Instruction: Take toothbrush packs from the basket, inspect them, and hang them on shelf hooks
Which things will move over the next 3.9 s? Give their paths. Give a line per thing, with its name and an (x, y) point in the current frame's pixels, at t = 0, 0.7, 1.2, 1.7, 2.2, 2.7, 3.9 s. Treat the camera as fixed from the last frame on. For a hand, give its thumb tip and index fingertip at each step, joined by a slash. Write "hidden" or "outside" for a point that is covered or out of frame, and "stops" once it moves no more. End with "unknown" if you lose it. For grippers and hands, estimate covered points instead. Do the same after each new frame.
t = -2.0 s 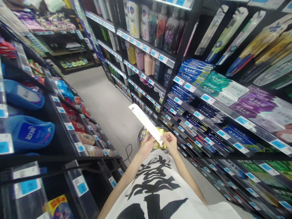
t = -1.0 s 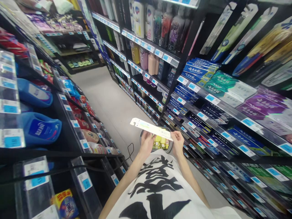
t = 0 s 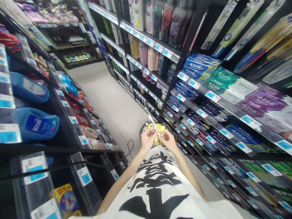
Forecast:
white toothbrush pack with purple print: (154, 125) (159, 124) (157, 126) (156, 122) (156, 123) (184, 98) (216, 21)
left hand: (158, 132)/(156, 130) (159, 132)/(157, 129) (161, 134)/(160, 132) (161, 134)/(159, 132) (160, 133)/(159, 131) (164, 135)/(164, 135) (169, 147)/(170, 149)
right hand: (158, 138)/(159, 134) (164, 133)/(161, 133) (163, 134)/(161, 135) (163, 133)/(163, 133) (164, 134)/(164, 131) (185, 111)/(185, 106) (210, 39)/(210, 40)

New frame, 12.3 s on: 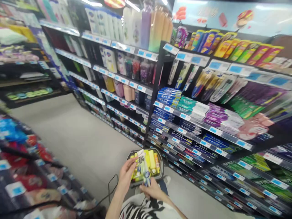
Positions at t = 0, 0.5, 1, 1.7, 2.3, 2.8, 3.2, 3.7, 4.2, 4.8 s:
green pack with blue toothbrush: (144, 168) (155, 161) (152, 164) (149, 167) (148, 166) (151, 171) stops
left hand: (136, 163)/(136, 159) (150, 172)/(151, 169) (151, 172)/(150, 170) (148, 167)/(148, 167) (149, 170)/(148, 167) (151, 174)/(151, 169) (152, 173)/(152, 171) (152, 174)/(152, 172) (153, 175)/(151, 170) (152, 174)/(150, 169)
right hand: (140, 187)/(144, 188) (147, 176)/(153, 181) (147, 181)/(152, 184) (153, 173)/(147, 183) (153, 172)/(145, 181) (154, 171)/(146, 183) (155, 171)/(148, 186) (154, 172)/(148, 187) (155, 171)/(150, 184) (155, 170)/(151, 185)

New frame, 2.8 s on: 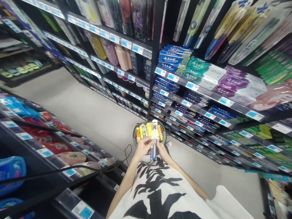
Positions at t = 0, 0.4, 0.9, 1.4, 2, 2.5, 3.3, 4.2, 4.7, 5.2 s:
green pack with blue toothbrush: (154, 140) (154, 140) (155, 140) (155, 140) (154, 139) (153, 137) (153, 134) (153, 133) (156, 137) (156, 139)
right hand: (157, 140)/(150, 148) (158, 140)/(152, 151) (157, 141)/(152, 151) (158, 139)/(154, 149) (158, 139)/(155, 150) (158, 139)/(153, 146) (155, 144)/(154, 135) (155, 144)/(154, 137) (157, 142)/(154, 136) (158, 141)/(154, 140)

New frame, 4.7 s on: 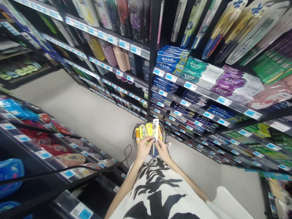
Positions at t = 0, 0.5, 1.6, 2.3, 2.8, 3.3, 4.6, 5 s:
green pack with blue toothbrush: (155, 137) (154, 139) (154, 140) (155, 142) (155, 142) (172, 114) (195, 18) (191, 20)
right hand: (155, 142)/(153, 136) (157, 141)/(153, 140) (156, 142)/(154, 142) (156, 143)/(154, 143) (155, 143)/(153, 141) (171, 116)/(170, 115) (196, 15)/(194, 23) (194, 11)/(193, 22)

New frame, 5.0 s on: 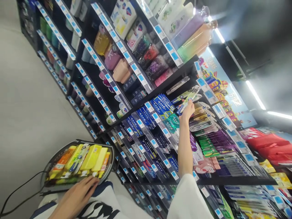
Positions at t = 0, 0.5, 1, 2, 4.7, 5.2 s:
green pack with blue toothbrush: (188, 100) (184, 98) (180, 97) stops
green pack with dark toothbrush: (79, 159) (79, 159) (79, 159) (79, 159) (108, 174) (108, 188)
left hand: (96, 184)/(99, 181) (95, 179)/(99, 176) (89, 186)/(96, 186) (83, 185)/(86, 185) unknown

